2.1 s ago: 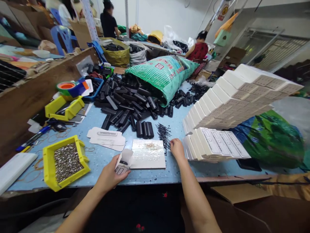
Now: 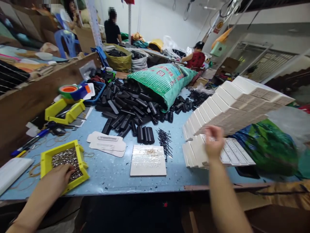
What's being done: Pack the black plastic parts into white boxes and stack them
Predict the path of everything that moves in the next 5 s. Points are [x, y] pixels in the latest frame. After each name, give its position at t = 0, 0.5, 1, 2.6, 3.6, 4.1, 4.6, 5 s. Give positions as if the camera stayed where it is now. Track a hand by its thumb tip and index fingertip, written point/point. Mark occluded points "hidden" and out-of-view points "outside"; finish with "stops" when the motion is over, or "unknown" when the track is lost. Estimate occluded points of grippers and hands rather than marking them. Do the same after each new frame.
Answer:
white cardboard box: [107, 141] [107, 141] [107, 141] [112, 193] [124, 196] [120, 193] [121, 183] [127, 168]
black plastic part: [151, 135] [156, 135] [152, 160] [157, 161] [157, 161] [157, 161] [156, 160] [151, 160]
left hand: [74, 166]/[73, 172] [96, 166]/[97, 165] [136, 168]/[130, 166] [126, 185]/[132, 179] [137, 194]/[139, 167] [136, 183]/[125, 153] [121, 167]/[117, 153] [120, 165]/[124, 163]
right hand: [199, 131]/[201, 127] [153, 136]/[153, 134] [156, 153]/[155, 153] [126, 176]/[125, 169] [136, 164]/[131, 168] [132, 176]/[125, 167] [160, 167]/[150, 162] [154, 164]/[157, 151]

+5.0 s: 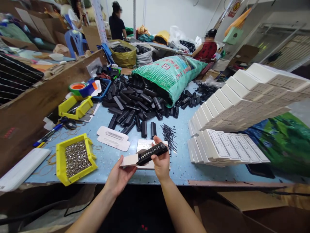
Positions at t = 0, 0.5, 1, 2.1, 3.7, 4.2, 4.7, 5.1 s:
white cardboard box: [131, 161] [135, 163] [122, 165] [124, 164] [232, 145] stops
black plastic part: [152, 153] [148, 150] [122, 164] hidden hidden hidden hidden hidden
black plastic part: [154, 130] [154, 130] [154, 130] [154, 130] [154, 130] [156, 141] [158, 152] [155, 153]
left hand: [124, 158]/[128, 156] [138, 171]/[133, 150] [126, 167]/[120, 154] [134, 165]/[123, 145] [83, 156]/[81, 160] [86, 154]/[83, 155] [141, 161]/[140, 159] [142, 163]/[136, 162]
right hand: [155, 157]/[160, 145] [142, 159]/[151, 143] [174, 124]/[175, 126] [127, 166]/[123, 157] [201, 142]/[203, 132] [159, 143]/[154, 140] [163, 145]/[163, 143] [161, 145]/[161, 145]

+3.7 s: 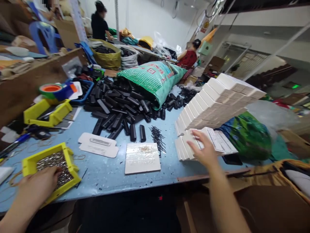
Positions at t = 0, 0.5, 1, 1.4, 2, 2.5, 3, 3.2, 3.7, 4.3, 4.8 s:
white cardboard box: [97, 141] [97, 141] [97, 141] [97, 141] [97, 141] [95, 145] [116, 180] [120, 177] [117, 187] [104, 169] [89, 194]
black plastic part: [142, 133] [146, 143] [149, 154] [146, 155] [142, 160] [144, 156] [144, 154] [144, 154] [144, 154] [145, 157] [88, 195]
left hand: [61, 171]/[59, 175] [65, 168]/[61, 169] [132, 166]/[131, 163] [133, 167]/[126, 168] [79, 165]/[78, 160] [98, 153]/[106, 143] [126, 181]/[131, 174] [124, 192]/[124, 168] [132, 179]/[120, 151] [95, 163]/[100, 161] [100, 199]/[88, 184]
right hand: [186, 140]/[187, 131] [149, 146]/[144, 143] [153, 147]/[153, 145] [151, 147]/[151, 147] [139, 160]/[143, 158] [148, 150]/[150, 144] [122, 172]/[117, 162] [126, 186]/[130, 183] [128, 174]/[120, 169] [142, 162]/[142, 152] [101, 170]/[95, 165]

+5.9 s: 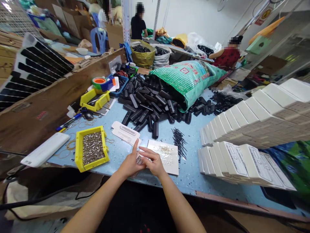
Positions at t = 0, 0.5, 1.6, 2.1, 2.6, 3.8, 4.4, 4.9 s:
white cardboard box: [139, 159] [144, 161] [247, 159] stops
white cardboard box: [125, 131] [125, 131] [125, 131] [125, 131] [125, 131] [135, 172] [137, 175] [132, 174]
black plastic part: [155, 130] [155, 130] [155, 130] [164, 156] [168, 156] [171, 157] [171, 157] [166, 159]
left hand: [145, 163]/[137, 141] [147, 164]/[140, 142] [98, 145]/[97, 149] [145, 158]/[144, 158] [155, 163]/[148, 161] [143, 171]/[147, 164] [149, 179]/[145, 149] [139, 161]/[133, 145]
right hand: [142, 158]/[139, 153] [146, 154]/[142, 150] [161, 129]/[167, 122] [165, 150]/[163, 145] [177, 148]/[172, 150] [144, 160]/[144, 151] [149, 166]/[143, 155] [164, 165]/[155, 157]

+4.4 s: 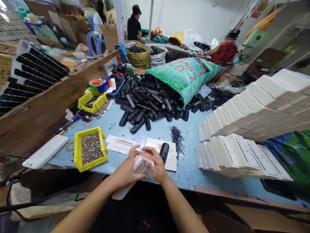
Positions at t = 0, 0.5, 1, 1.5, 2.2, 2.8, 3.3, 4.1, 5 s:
white cardboard box: [133, 172] [129, 171] [143, 155] [137, 161] [140, 158] [138, 164] [238, 152] [234, 150] [234, 150]
black plastic part: [164, 153] [163, 155] [162, 153] [139, 161] hidden hidden hidden hidden hidden
black plastic part: [147, 122] [147, 122] [147, 122] [147, 122] [147, 122] [147, 122] [147, 122] [159, 142] [163, 153]
left hand: [146, 175]/[141, 146] [136, 158]/[131, 143] [136, 154]/[140, 153] [141, 167]/[132, 152] [142, 163]/[140, 149] [142, 156]/[134, 142] unknown
right hand: [144, 162]/[139, 152] [161, 161]/[152, 154] [153, 161]/[162, 150] [179, 125]/[178, 125] [144, 151]/[142, 143] [135, 175]/[146, 148] [233, 152]/[245, 143] [157, 138]/[157, 136] [171, 146]/[169, 148]

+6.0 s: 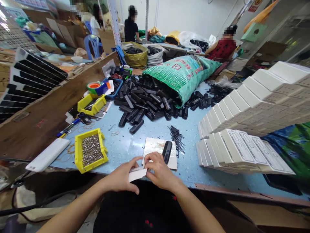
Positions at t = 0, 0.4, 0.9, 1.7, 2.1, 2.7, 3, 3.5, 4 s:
white cardboard box: [137, 173] [138, 166] [136, 171] [137, 155] [141, 161] [140, 156] [137, 154] [136, 154] [134, 153]
black plastic part: [167, 152] [167, 152] [167, 152] [165, 153] [142, 160] hidden hidden hidden hidden
left hand: [138, 190]/[144, 158] [140, 184]/[143, 153] [147, 174]/[140, 145] [130, 151]/[133, 150] [141, 169]/[138, 152] [141, 164]/[139, 147] [139, 162]/[137, 145] [140, 161]/[136, 145] [137, 159]/[132, 142]
right hand: [144, 170]/[144, 171] [141, 176]/[144, 175] [145, 166]/[138, 157] [168, 154]/[173, 145] [160, 148]/[158, 141] [179, 142]/[177, 135] [177, 139]/[173, 135] [140, 153]/[139, 152] [160, 129]/[158, 129]

